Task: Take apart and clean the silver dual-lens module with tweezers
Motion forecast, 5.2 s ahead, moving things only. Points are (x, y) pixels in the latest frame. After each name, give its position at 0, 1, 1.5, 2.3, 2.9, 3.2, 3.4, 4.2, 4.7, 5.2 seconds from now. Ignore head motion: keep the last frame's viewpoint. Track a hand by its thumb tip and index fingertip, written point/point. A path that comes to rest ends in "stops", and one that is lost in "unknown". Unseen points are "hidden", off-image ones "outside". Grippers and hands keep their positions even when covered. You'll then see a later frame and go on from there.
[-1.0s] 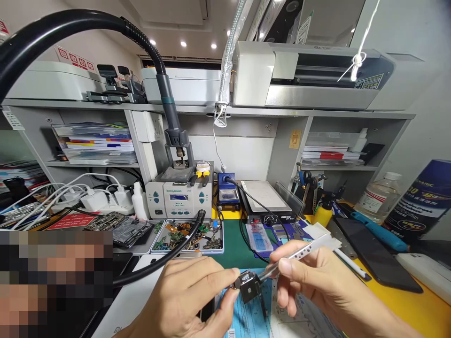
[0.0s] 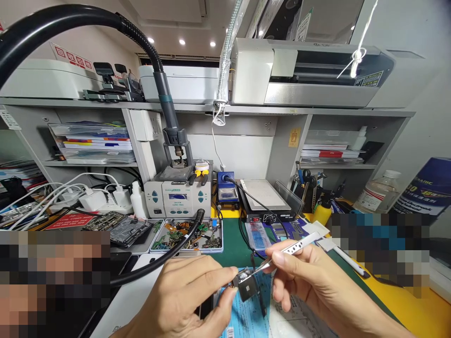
right hand: (268, 252)/(267, 263) (267, 249)/(265, 267) (266, 247)/(264, 269) (265, 246)/(263, 268) (266, 247)/(263, 271) (265, 247)/(262, 271) (265, 247)/(262, 271) (266, 246)/(263, 269) (266, 246)/(266, 268) (269, 246)/(267, 268)

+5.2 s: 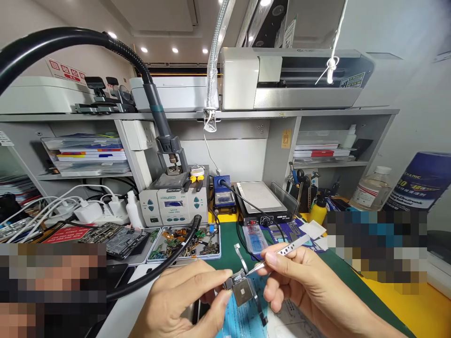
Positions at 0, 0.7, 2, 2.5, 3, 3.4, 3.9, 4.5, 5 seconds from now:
small camera module with flex cables: (242, 289) (242, 291) (249, 309) stops
silver perforated tweezers: (278, 255) (284, 250) (271, 267) (272, 265) (275, 269) stops
left hand: (221, 289)/(235, 276) (220, 291)/(234, 279) (229, 305)/(243, 297) (229, 307)/(245, 297) (229, 306)/(245, 299) (242, 308)/(246, 292) (231, 306)/(244, 296) (230, 306)/(247, 299) (230, 308)/(245, 300)
right hand: (262, 250)/(261, 272) (271, 239)/(269, 261) (254, 290)/(260, 292) (253, 292)/(262, 289) (255, 280)/(262, 296) (256, 292)/(265, 301) (258, 294)/(273, 306) (262, 285)/(268, 305) (258, 285)/(268, 301)

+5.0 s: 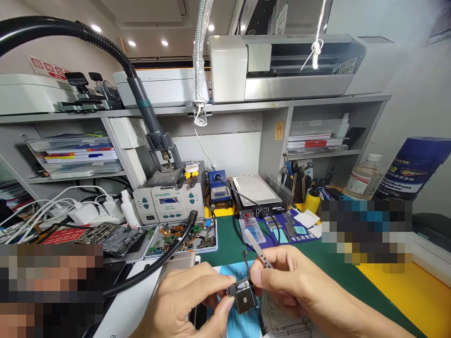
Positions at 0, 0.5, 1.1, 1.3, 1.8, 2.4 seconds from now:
small camera module with flex cables: (244, 298) (243, 295) (229, 270) (228, 270) (233, 272) (233, 273)
silver perforated tweezers: (265, 260) (264, 259) (268, 253) (274, 254) (270, 264) (270, 266)
left hand: (224, 296)/(238, 288) (222, 293)/(239, 283) (222, 275)/(229, 284) (225, 278)/(231, 290) (229, 280)/(236, 295) (227, 279)/(233, 292)
right hand: (249, 273)/(260, 288) (248, 273)/(260, 288) (249, 266)/(253, 274) (246, 271)/(246, 261) (245, 276)/(249, 285) (244, 271)/(253, 290)

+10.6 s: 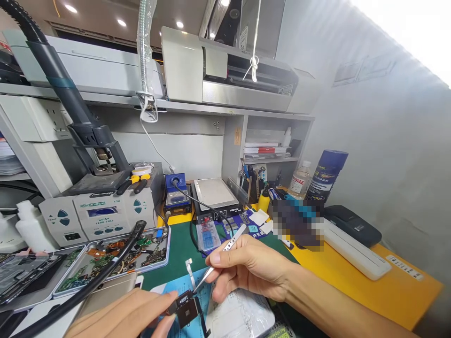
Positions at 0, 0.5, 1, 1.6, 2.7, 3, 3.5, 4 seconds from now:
small camera module with flex cables: hidden hidden (185, 308) (184, 307) (186, 313) (186, 316) (188, 320) (180, 297)
silver perforated tweezers: (221, 257) (221, 255) (224, 247) (220, 254) (223, 250) (223, 248) (224, 247) (222, 251)
right hand: (210, 261)/(210, 271) (210, 257)/(211, 265) (210, 251)/(213, 263) (204, 257)/(206, 268) (207, 253)/(209, 263) (208, 253)/(207, 258) (207, 248)/(208, 263) (207, 248)/(208, 263)

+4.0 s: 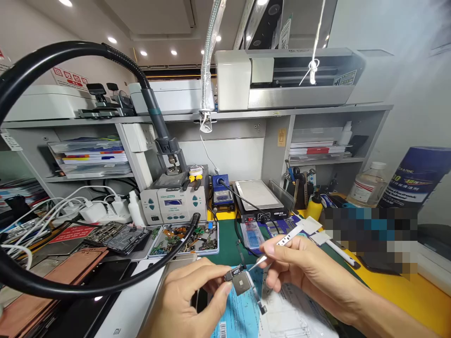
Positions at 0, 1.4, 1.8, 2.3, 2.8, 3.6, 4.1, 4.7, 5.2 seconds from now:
small camera module with flex cables: (240, 281) (244, 286) (244, 286) (244, 287) (244, 287) (239, 279) (223, 262) (233, 280) (233, 267)
silver perforated tweezers: (276, 249) (272, 253) (272, 253) (272, 252) (272, 252) (278, 250) (299, 253) (299, 261) (288, 252)
left hand: (224, 285)/(237, 276) (226, 288)/(239, 278) (226, 287)/(238, 277) (226, 289)/(238, 280) (225, 288)/(238, 278) (222, 286)/(233, 274) (223, 264)/(225, 276) (228, 282)/(235, 295) (218, 276)/(226, 264)
right hand: (262, 243)/(263, 258) (259, 248)/(260, 254) (259, 250)/(261, 257) (260, 251)/(262, 259) (259, 250)/(261, 258) (262, 247)/(262, 262) (270, 259)/(262, 252) (266, 265)/(259, 262) (271, 256)/(264, 255)

